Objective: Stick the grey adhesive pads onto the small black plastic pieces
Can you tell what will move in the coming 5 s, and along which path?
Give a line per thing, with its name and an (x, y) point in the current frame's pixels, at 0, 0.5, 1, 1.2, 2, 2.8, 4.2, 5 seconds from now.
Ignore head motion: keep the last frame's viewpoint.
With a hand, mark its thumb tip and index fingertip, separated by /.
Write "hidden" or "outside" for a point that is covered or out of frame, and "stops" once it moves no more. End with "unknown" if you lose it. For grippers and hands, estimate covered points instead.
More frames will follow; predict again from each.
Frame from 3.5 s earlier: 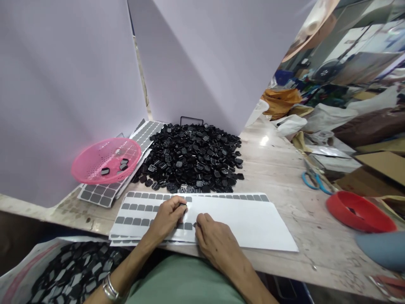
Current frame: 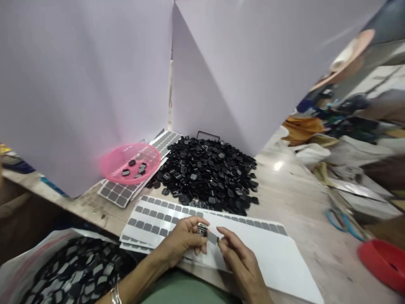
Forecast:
small black plastic piece: hidden hidden hidden hidden hidden hidden (183, 207) (202, 230)
grey adhesive pad: hidden hidden hidden hidden hidden hidden (202, 240) (211, 228)
left hand: (207, 241)/(210, 224) (215, 244)/(215, 230) (216, 244)/(216, 231) (216, 245)/(216, 232) (137, 151)/(130, 139) (205, 245)/(208, 237) (187, 214)/(186, 207) (208, 243)/(204, 225)
right hand: (221, 242)/(215, 231) (220, 240)/(212, 232) (221, 240)/(214, 238) (221, 241)/(213, 239) (222, 230)/(220, 235) (208, 214)/(207, 218) (213, 238)/(205, 221) (222, 235)/(216, 228)

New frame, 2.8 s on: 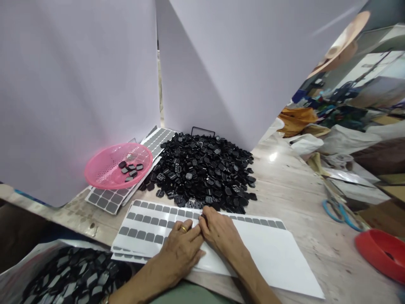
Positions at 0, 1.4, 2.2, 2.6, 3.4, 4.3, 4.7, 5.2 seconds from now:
small black plastic piece: hidden (177, 212) (198, 236) (199, 239) (199, 238) hidden hidden hidden
grey adhesive pad: hidden (199, 246) (208, 232) (200, 237) (200, 237) hidden hidden hidden
grey adhesive pad: hidden hidden (189, 216) (189, 216) (189, 216) (189, 216) (188, 216) (207, 219)
left hand: (203, 250)/(205, 240) (181, 219)/(180, 211) (205, 250)/(201, 230) (204, 251)/(203, 231) (207, 249)/(203, 231) (186, 238)/(195, 242) (188, 240)/(198, 241) (165, 199)/(172, 197)
right hand: (205, 216)/(204, 220) (210, 245)/(202, 224) (220, 240)/(213, 232) (214, 245)/(205, 238) (214, 243)/(205, 239) (203, 218)/(200, 221) (196, 215)/(195, 220) (213, 217)/(216, 226)

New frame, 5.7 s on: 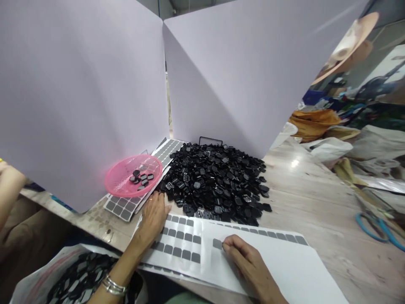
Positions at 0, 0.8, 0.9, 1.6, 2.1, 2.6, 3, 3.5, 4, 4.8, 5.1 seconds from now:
grey adhesive pad: (217, 244) (221, 243) (221, 244) (221, 243) (220, 242) (220, 242) (220, 243) (221, 243) (231, 238) (227, 257) (226, 265)
small black plastic piece: hidden hidden hidden hidden hidden hidden hidden hidden hidden (215, 245) (209, 253)
small black plastic piece: hidden hidden hidden hidden hidden hidden (202, 227) (202, 227) (211, 221) stops
right hand: (226, 242)/(227, 254) (227, 243)/(229, 256) (228, 243)/(229, 256) (229, 244)/(229, 256) (228, 243)/(228, 255) (228, 243)/(227, 254) (228, 244)/(227, 255) (228, 243)/(228, 253) (235, 240)/(233, 247) (225, 253)/(218, 247) (225, 257)/(216, 249)

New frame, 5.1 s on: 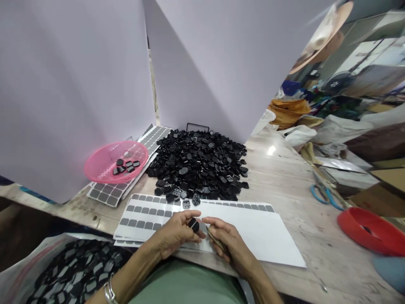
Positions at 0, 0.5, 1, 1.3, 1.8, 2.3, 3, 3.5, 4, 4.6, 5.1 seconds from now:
grey adhesive pad: (208, 231) (205, 225) (204, 225) (203, 224) (201, 226) (200, 224) hidden hidden hidden hidden hidden
small black plastic piece: (194, 225) (200, 229) (202, 227) (202, 227) (200, 226) (200, 226) hidden hidden hidden hidden hidden
grey adhesive pad: hidden hidden hidden hidden hidden hidden (182, 231) (181, 230) (191, 240) (201, 238) (193, 246)
small black plastic piece: (186, 204) (186, 204) (186, 204) (186, 204) (186, 204) (186, 204) (186, 204) (186, 204) (186, 204) (188, 204) (191, 220)
left hand: (200, 239)/(201, 214) (204, 236)/(206, 219) (205, 235)/(205, 221) (205, 236)/(206, 222) (205, 235)/(205, 222) (204, 235)/(204, 222) (174, 202)/(173, 202) (181, 216)/(182, 217) (182, 206)/(176, 208) (187, 209)/(189, 208) (201, 220)/(201, 216)
right hand: (208, 226)/(200, 221) (216, 227)/(210, 223) (217, 230)/(209, 227) (216, 230)/(209, 228) (213, 230)/(207, 231) (212, 230)/(206, 232) (213, 224)/(210, 226) (192, 231)/(190, 233) (197, 237)/(201, 245) (208, 235)/(204, 232) (203, 241)/(198, 220)

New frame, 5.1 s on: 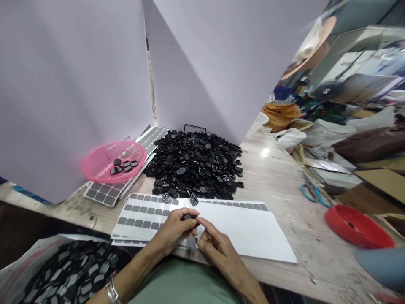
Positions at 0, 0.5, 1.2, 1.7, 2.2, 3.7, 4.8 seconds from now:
grey adhesive pad: (191, 242) (200, 246) (198, 252) (200, 256) (192, 263) (199, 225) (194, 223)
small black plastic piece: (189, 218) (199, 231) (199, 228) (201, 233) hidden (199, 229) (194, 226)
left hand: (199, 218)/(198, 214) (200, 230)/(199, 222) (202, 230)/(199, 220) (201, 233)/(198, 225) (204, 242)/(202, 226) (202, 237)/(202, 224) (198, 234)/(198, 223)
right hand: (201, 238)/(195, 218) (206, 241)/(198, 219) (205, 246)/(200, 222) (208, 252)/(198, 227) (202, 257)/(190, 229) (210, 231)/(202, 228) (206, 228)/(199, 226)

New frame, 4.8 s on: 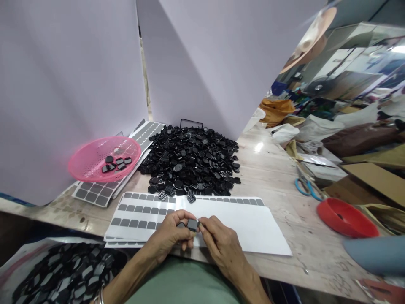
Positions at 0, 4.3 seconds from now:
small black plastic piece: (181, 225) (205, 243)
left hand: (196, 233)/(196, 221) (220, 266)/(209, 240)
right hand: (205, 227)/(197, 225) (213, 265)/(210, 247)

